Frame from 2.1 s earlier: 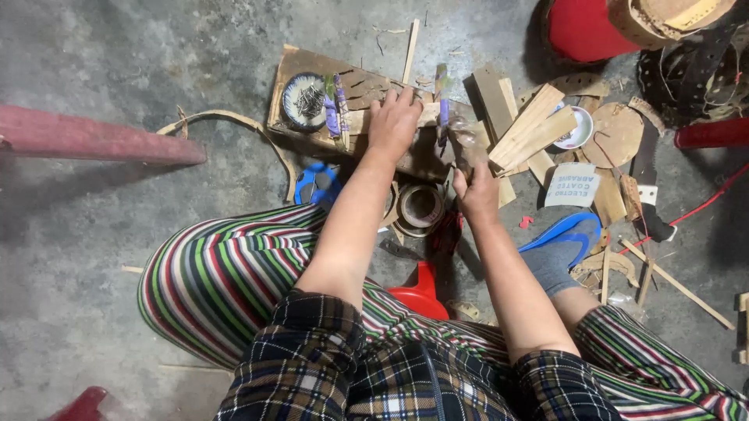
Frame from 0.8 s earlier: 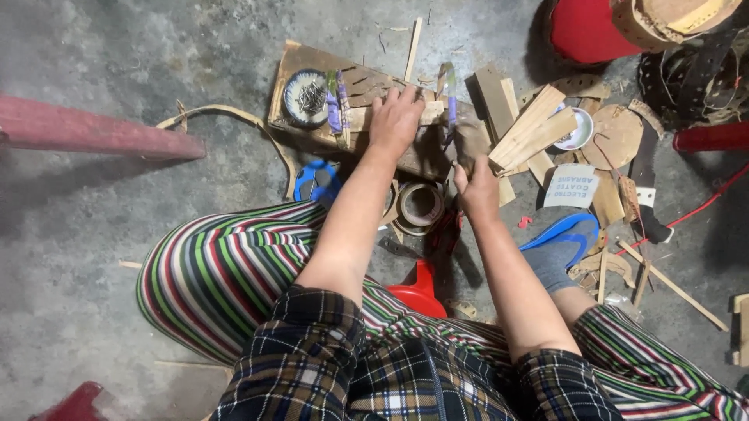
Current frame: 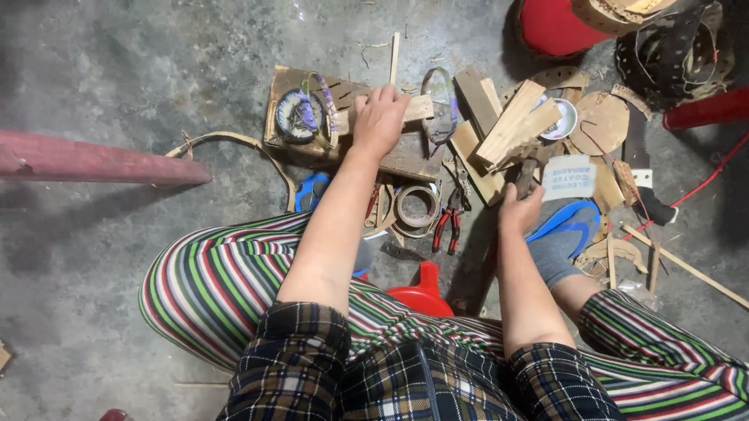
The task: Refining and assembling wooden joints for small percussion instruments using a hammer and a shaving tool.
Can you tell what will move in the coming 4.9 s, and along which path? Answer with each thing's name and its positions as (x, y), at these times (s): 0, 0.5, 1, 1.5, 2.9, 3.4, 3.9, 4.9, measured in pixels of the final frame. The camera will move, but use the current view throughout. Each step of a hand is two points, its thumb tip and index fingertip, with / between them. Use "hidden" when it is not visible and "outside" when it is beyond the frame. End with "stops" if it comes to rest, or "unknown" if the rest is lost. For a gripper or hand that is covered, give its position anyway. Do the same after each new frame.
claw hammer with wooden handle: (516, 205) (505, 204) (505, 204) (505, 204) (505, 204) (505, 204) (510, 198) (475, 177)
wooden frame with two purple-wrapped hoops: (380, 115) (395, 118) (405, 108) (389, 129) (392, 132) (388, 132) stops
left hand: (402, 120)/(405, 107) (422, 123)/(426, 107) (414, 97)/(432, 91) (407, 136)/(407, 120) (407, 140)/(408, 122) (407, 141)/(410, 122) (407, 140)/(411, 121) (401, 132)/(408, 123)
right hand: (509, 184)/(532, 184) (485, 166)/(511, 144) (486, 131)/(484, 126) (449, 135)/(447, 132) (438, 149)/(432, 149) (456, 153)/(474, 144) (494, 204)/(509, 203) (462, 183)/(469, 178)

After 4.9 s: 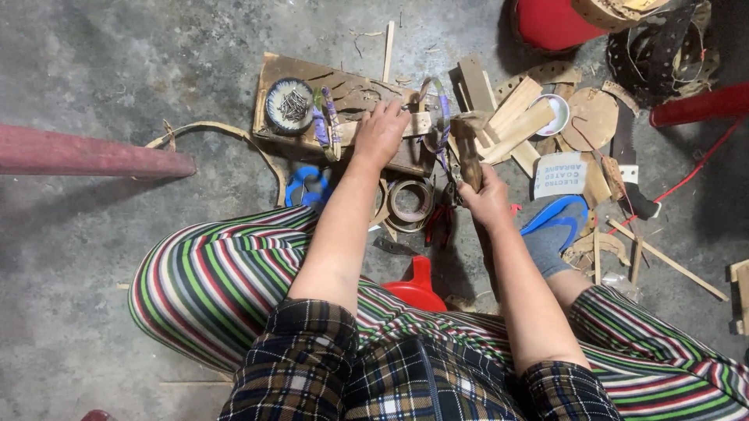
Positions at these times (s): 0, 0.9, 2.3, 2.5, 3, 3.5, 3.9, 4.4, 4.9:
claw hammer with wooden handle: (474, 178) (458, 173) (476, 176) (478, 175) (502, 182) (523, 205) (514, 207) (511, 217) (511, 217)
left hand: (399, 132)/(406, 122) (401, 123)/(406, 123) (403, 130)/(409, 119) (406, 125)/(407, 118) (402, 123)/(408, 118) (402, 120)/(402, 101) (401, 124)/(406, 119) (394, 119)/(399, 115) (332, 136)/(345, 86)
right hand: (460, 183)/(467, 178) (444, 179)/(461, 176) (461, 175)/(469, 178) (464, 177)/(475, 177) (490, 173)/(497, 178) (511, 199)/(533, 201) (499, 210)/(523, 207) (485, 168)/(507, 162) (447, 136)/(436, 132)

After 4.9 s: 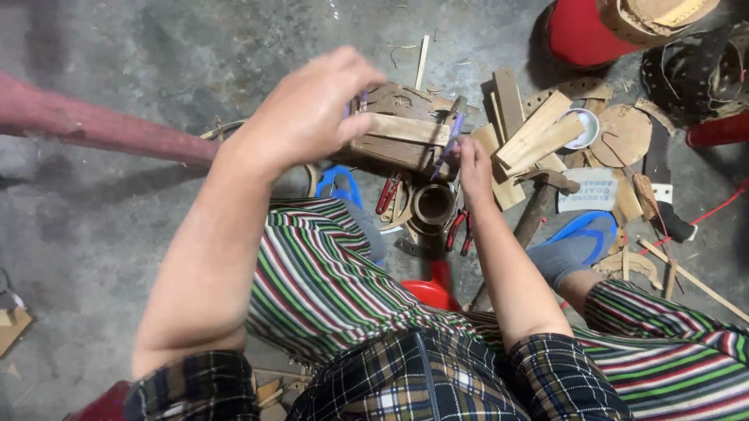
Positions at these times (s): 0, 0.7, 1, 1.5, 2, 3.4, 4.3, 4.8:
claw hammer with wooden handle: (527, 227) (527, 227) (527, 227) (527, 227) (527, 227) (545, 169) (402, 173) (402, 167)
wooden frame with two purple-wrapped hoops: (404, 129) (413, 126) (420, 127) (424, 128) (420, 122) (394, 135) (412, 129) (409, 128)
left hand: (364, 122)/(379, 78) (385, 101)/(365, 86) (389, 106)/(382, 89) (379, 115)/(372, 98) (380, 115)/(365, 100) (369, 84)/(378, 63) (370, 110)/(366, 109) (370, 118)/(366, 116)
right hand: (467, 143)/(457, 141) (448, 156)/(451, 143) (455, 159)/(460, 145) (459, 147)/(462, 137) (447, 146)/(460, 133) (533, 163)/(551, 151) (388, 165)/(399, 147) (392, 164)/(401, 147)

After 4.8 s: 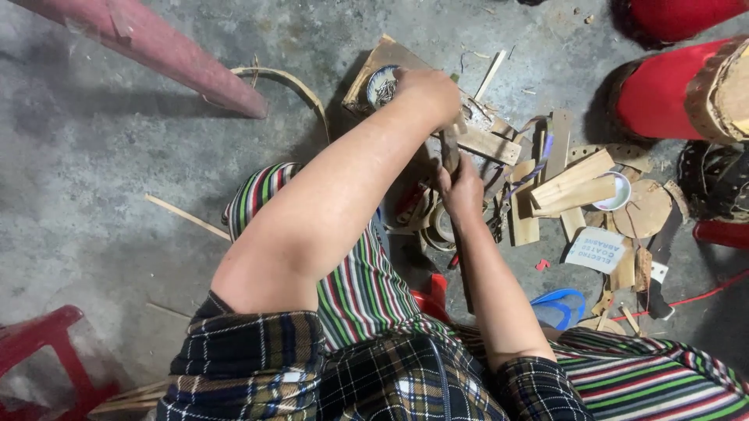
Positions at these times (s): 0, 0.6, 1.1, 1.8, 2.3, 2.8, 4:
claw hammer with wooden handle: (453, 175) (460, 169) (463, 170) (543, 170) (544, 239) (532, 240) (539, 251)
wooden frame with two purple-wrapped hoops: (481, 141) (479, 140) (480, 140) (470, 129) (478, 131) stops
left hand: (442, 116)/(436, 112) (433, 95)/(430, 96) (419, 100)/(423, 91) (443, 91)/(432, 70) (504, 157)/(534, 117) (488, 165)/(511, 125) (465, 187)/(495, 131)
right hand: (442, 169)/(456, 154) (449, 171)/(467, 153) (452, 168)/(468, 148) (526, 159)/(549, 152) (539, 233)/(557, 239) (524, 236)/(540, 240) (533, 194)/(559, 196)

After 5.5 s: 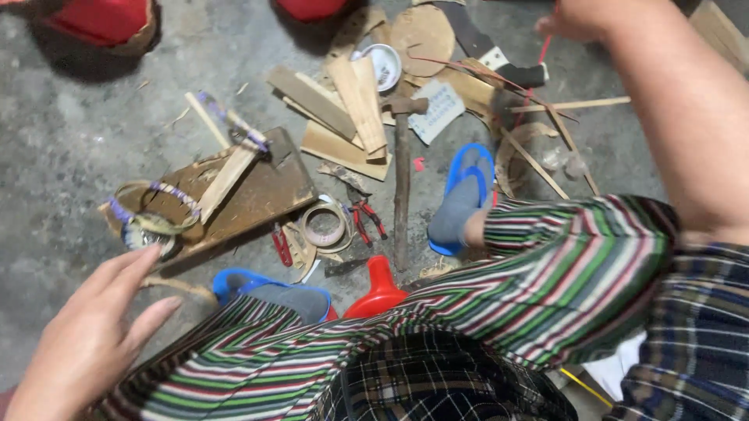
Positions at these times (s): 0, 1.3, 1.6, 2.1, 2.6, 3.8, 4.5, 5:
curved tan leather strip: (518, 138) (557, 160) (508, 176) (405, 208) (186, 279) (280, 242) (283, 243) (231, 267)
bunch of thin bamboo sticks: (568, 129) (568, 129) (568, 129) (568, 129) (577, 162) (512, 29) outside outside
left hand: (168, 311)/(150, 252) (107, 264)/(99, 229) (191, 249)/(189, 217) (376, 192)/(373, 177) (140, 249)/(178, 244) (246, 272)/(259, 248) (261, 279)/(274, 254) (204, 305)/(210, 274)
right hand: (544, 26)/(564, 22) (566, 183)/(567, 182) (515, 190)/(516, 183) (489, 171)/(526, 143) (541, 171)/(543, 160) outside outside (514, 150)/(537, 130)

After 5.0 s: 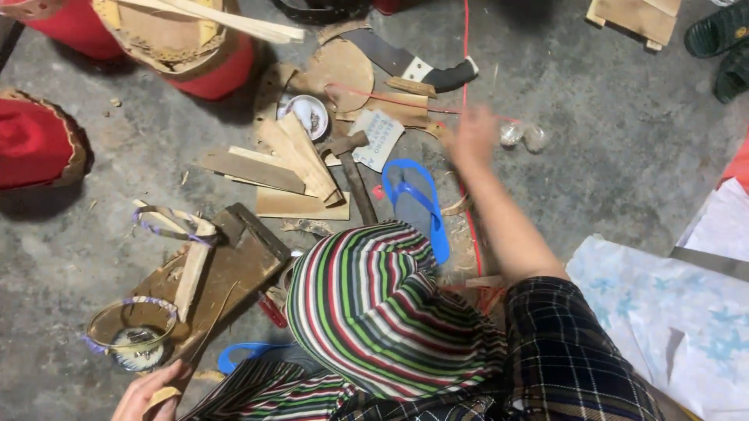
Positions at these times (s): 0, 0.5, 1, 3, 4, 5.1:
curved tan leather strip: (195, 349) (198, 331) (209, 335) (111, 420) (163, 375) (165, 384)
crumpled clear plastic piece: (523, 136) (516, 171) (512, 196) hidden hidden hidden
left hand: (177, 397)/(173, 365) (187, 368)/(190, 347) (202, 368)/(207, 340) outside (117, 418)/(118, 395) (136, 416)/(137, 398)
right hand: (448, 132)/(462, 106) (525, 148)/(527, 132) (519, 195)/(519, 175) outside (497, 256)/(499, 271) (493, 263)/(490, 249)

